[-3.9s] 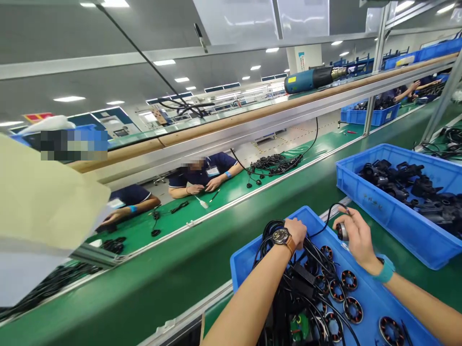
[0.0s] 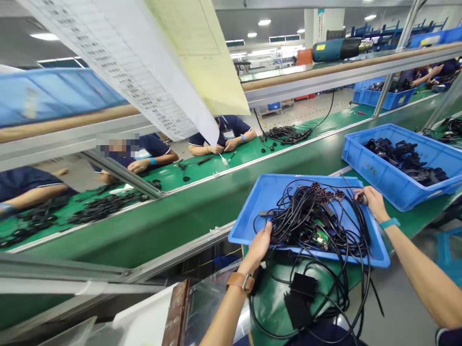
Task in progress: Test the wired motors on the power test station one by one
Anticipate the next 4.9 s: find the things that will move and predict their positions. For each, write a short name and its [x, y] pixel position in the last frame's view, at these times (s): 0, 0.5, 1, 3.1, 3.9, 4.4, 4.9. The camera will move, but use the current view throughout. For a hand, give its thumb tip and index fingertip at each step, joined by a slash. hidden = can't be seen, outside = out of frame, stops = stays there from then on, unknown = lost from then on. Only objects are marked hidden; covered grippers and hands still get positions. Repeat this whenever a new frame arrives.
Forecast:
shallow blue plastic tray: [309, 219] [304, 228] [303, 230] [298, 231] [298, 231] [296, 221] [296, 221]
bundle of black-wired motors: [309, 229] [322, 218] [329, 222] [310, 230] [315, 230] [320, 225] [319, 221]
right hand: [363, 188]/[361, 194] [346, 160]/[350, 167] [341, 292]/[350, 300] unknown

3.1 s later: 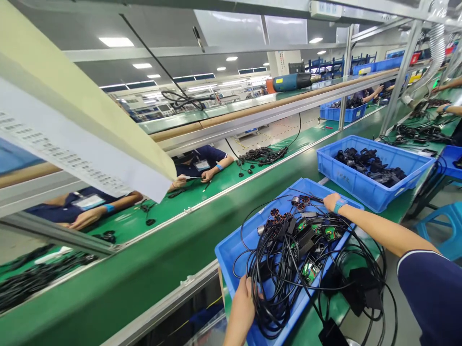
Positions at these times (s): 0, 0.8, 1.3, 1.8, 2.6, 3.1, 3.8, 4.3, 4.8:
bundle of black-wired motors: [297, 252] [302, 251] [305, 245] [305, 240] [306, 238] [315, 235] [299, 264] [297, 268] [295, 261]
left hand: [253, 273]/[256, 280] [242, 272]/[243, 265] [310, 220]/[310, 213] [355, 239]/[337, 211] [351, 236]/[348, 232] [340, 260]/[335, 267] [246, 262]/[239, 284] [252, 285]/[249, 313] [265, 281]/[265, 309]

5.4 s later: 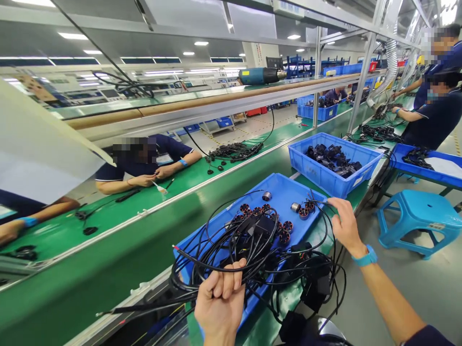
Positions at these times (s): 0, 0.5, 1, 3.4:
bundle of black-wired motors: [253, 250] [246, 258] [258, 258] [264, 250]
left hand: [218, 270]/[215, 297] [224, 262]/[222, 291] [284, 277]/[291, 244] [243, 228]/[237, 226]
right hand: [330, 218]/[321, 208] [303, 282]/[306, 273] [293, 243]/[288, 235] [196, 195]/[208, 202]

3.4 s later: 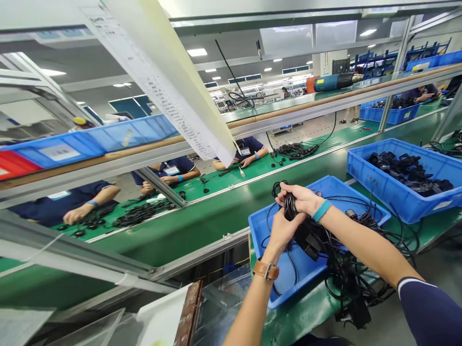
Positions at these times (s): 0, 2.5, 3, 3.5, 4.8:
bundle of black-wired motors: [321, 240] [329, 267] [310, 321] [328, 308] [320, 258]
right hand: [277, 180]/[284, 187] [357, 304]/[363, 310] [353, 321]/[371, 337] unknown

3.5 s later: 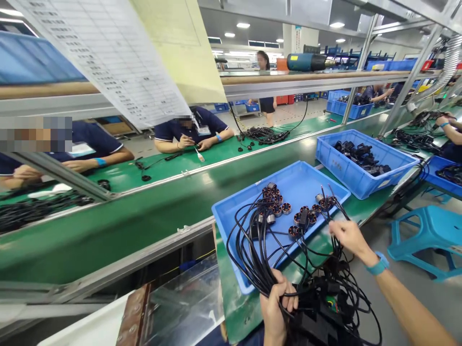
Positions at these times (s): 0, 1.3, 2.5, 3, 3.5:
bundle of black-wired motors: [300, 274] [292, 235] [292, 235] [290, 245] [288, 239]

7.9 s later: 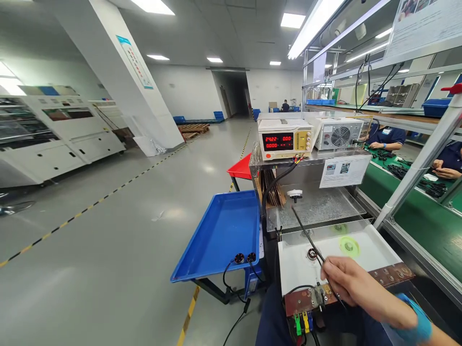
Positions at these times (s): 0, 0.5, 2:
right hand: [321, 261]/[321, 282] outside [302, 334]/outside

